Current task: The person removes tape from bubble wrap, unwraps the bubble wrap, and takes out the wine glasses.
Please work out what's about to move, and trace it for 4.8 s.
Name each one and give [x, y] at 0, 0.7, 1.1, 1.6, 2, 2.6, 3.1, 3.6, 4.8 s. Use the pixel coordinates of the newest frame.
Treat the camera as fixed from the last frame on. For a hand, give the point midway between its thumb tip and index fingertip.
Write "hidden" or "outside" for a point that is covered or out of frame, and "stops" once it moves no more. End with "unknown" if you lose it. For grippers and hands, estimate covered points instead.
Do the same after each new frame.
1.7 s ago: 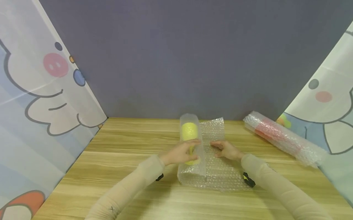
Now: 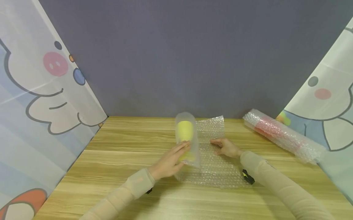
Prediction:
clear bubble wrap sheet: [201, 153] [199, 152] [196, 152] [193, 153] [190, 152] [188, 152] stops
left hand: [187, 156] [172, 156] [162, 156] [152, 160] [142, 159] [135, 163] [133, 168] [131, 170] [158, 151]

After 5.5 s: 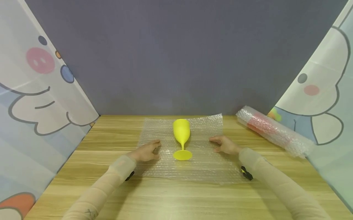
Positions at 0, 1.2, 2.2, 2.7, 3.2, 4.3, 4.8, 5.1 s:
yellow plastic wine glass: [182, 136] [182, 136] [186, 138] [188, 137] [190, 137] stops

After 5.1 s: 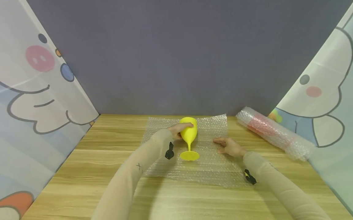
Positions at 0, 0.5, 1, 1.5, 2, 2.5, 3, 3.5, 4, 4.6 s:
yellow plastic wine glass: [189, 135] [189, 132] [188, 128] [179, 131] [160, 129] [141, 127] [124, 121] [110, 117] [101, 116] [101, 118]
left hand: [192, 129] [192, 125] [189, 119] [179, 124] [158, 124] [137, 122] [118, 116] [103, 112] [92, 110] [93, 113]

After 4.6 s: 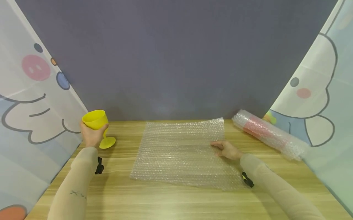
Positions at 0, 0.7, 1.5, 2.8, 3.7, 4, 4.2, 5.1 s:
left hand: [89, 121] [89, 123] [88, 124] [156, 149] [167, 172] stops
right hand: [213, 152] [214, 152] [214, 152] [214, 153] [214, 153] [214, 152] [214, 152] [225, 151]

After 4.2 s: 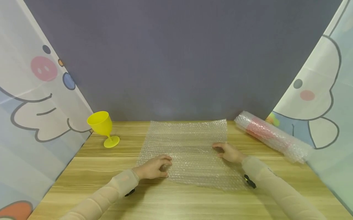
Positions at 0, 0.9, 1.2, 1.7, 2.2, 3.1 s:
right hand: [216, 153] [226, 152] [234, 151] [258, 134] [268, 130] [271, 130]

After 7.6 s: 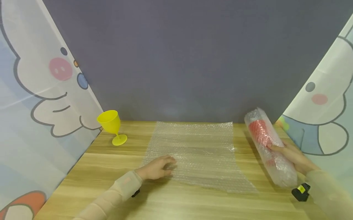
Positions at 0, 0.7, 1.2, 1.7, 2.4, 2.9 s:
bubble-wrapped red wine glass: [270, 147] [252, 142] [232, 147] [220, 149] [201, 155] [196, 161]
left hand: [174, 171] [171, 172] [174, 173] [175, 169] [189, 150] [186, 153]
right hand: [274, 145] [258, 140] [236, 144] [223, 146] [203, 153] [197, 157]

